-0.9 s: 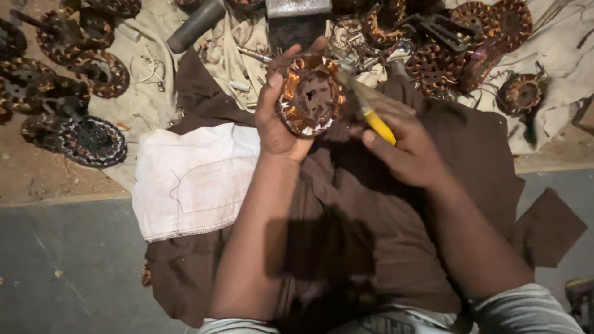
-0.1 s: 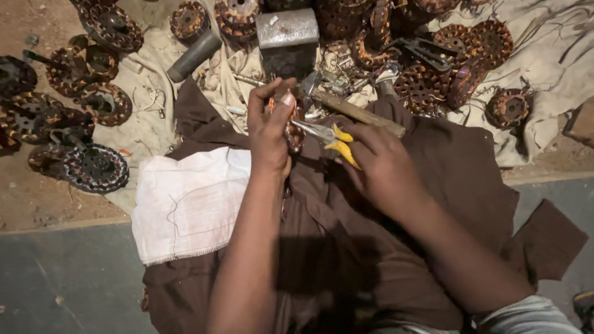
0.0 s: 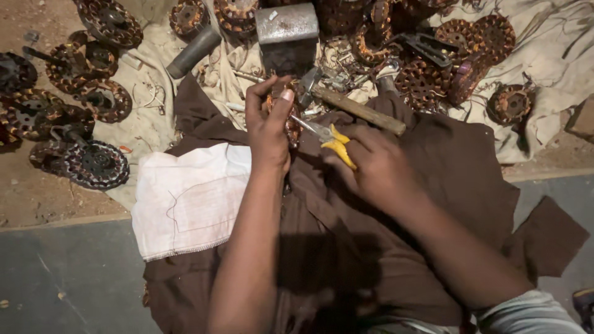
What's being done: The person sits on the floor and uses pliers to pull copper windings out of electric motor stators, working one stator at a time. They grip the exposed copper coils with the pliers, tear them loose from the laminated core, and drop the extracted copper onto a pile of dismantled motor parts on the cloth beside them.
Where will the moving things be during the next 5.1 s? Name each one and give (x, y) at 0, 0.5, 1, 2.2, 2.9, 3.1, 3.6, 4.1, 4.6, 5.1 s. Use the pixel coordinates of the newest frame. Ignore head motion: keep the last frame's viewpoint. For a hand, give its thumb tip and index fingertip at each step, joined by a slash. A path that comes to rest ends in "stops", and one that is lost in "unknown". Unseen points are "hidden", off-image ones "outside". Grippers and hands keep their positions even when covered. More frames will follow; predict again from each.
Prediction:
round motor stator with copper windings: (287, 115) (316, 118) (307, 114) (302, 118) (302, 116) (303, 117) (305, 119) (306, 123) (299, 112) (298, 114)
yellow-handled needle-nose pliers: (329, 138) (324, 164) (392, 110) (346, 111) (346, 106) (347, 105) (348, 112) (357, 115) (343, 106) (346, 122)
left hand: (288, 94)/(277, 79) (278, 99)/(306, 78) (268, 96)/(296, 66) (281, 100)/(291, 75) (277, 97)/(290, 74) (281, 96)/(291, 74) (287, 97)/(297, 75) (289, 102)/(305, 76) (271, 91)/(291, 74) (265, 100)/(294, 68)
right hand: (331, 164)/(341, 145) (350, 166)/(329, 185) (381, 149)/(364, 134) (344, 137)/(358, 118) (354, 134)/(359, 112) (360, 133)/(360, 108) (343, 135)/(356, 119) (357, 137)/(359, 122) (343, 131)/(351, 111) (356, 130)/(343, 132)

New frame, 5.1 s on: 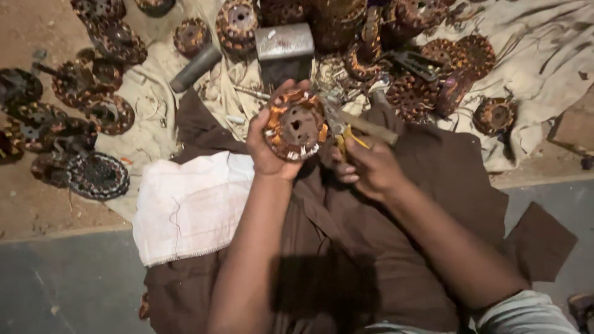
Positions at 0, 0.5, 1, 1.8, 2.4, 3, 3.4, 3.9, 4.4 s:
round motor stator with copper windings: (296, 124) (288, 119) (287, 120) (284, 117) (261, 116) (266, 120) (271, 126) (263, 120) (272, 122)
yellow-handled needle-nose pliers: (342, 133) (344, 119) (335, 123) (345, 125) (324, 143) (325, 151) (331, 164) (329, 165) (331, 160)
left hand: (265, 111)/(292, 82) (258, 116)/(267, 79) (276, 114)/(266, 82) (256, 119)/(257, 84) (238, 124)/(229, 88) (230, 122)/(235, 91) (224, 130)/(242, 96) (215, 122)/(233, 89) (230, 121)/(252, 91)
right hand: (351, 140)/(338, 142) (348, 147)/(350, 124) (339, 148)/(345, 128) (343, 142)/(343, 130) (329, 167)/(326, 147) (326, 165)/(329, 171) (351, 167)/(353, 189) (346, 181)/(336, 192) (341, 172)/(338, 184)

